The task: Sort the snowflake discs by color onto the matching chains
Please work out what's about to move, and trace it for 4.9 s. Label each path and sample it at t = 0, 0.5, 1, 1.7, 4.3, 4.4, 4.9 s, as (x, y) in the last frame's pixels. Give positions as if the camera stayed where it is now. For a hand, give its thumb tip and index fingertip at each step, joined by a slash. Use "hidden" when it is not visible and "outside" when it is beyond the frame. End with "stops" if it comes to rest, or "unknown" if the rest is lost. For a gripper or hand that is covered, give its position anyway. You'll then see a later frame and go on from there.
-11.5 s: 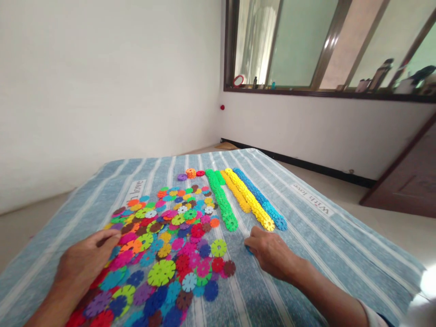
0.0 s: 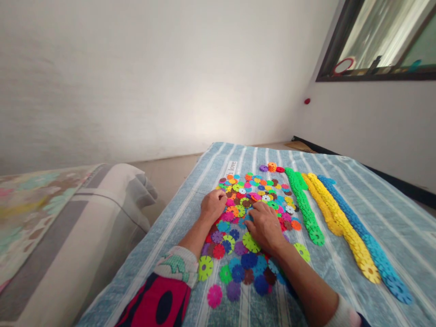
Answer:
light blue snowflake disc: (248, 218) (250, 216) (245, 221) (243, 223) (332, 178) stops
right hand: (247, 222)/(249, 221) (246, 219)/(248, 216) (244, 224)/(244, 220) (242, 225)/(242, 223) (329, 177)/(333, 179) stops

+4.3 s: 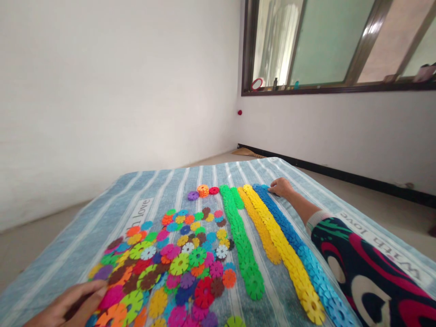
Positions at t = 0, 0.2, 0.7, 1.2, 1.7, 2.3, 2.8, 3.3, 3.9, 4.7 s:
right hand: (268, 189)/(271, 189) (268, 189)/(271, 191) (267, 189)/(271, 192) (274, 191)/(274, 194) (224, 292)/(224, 299) outside outside outside outside outside

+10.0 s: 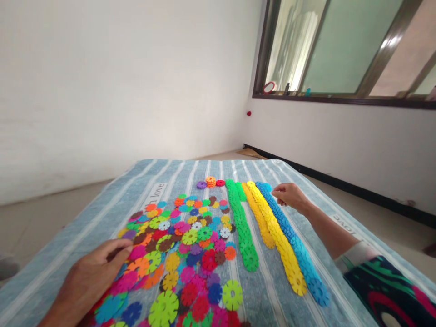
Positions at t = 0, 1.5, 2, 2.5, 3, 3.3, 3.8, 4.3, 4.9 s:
light blue snowflake disc: (274, 194) (265, 204) stops
left hand: (126, 245)/(131, 248) (134, 251)/(143, 249) stops
right hand: (273, 195)/(273, 198) outside/(213, 314) outside outside outside outside outside outside outside

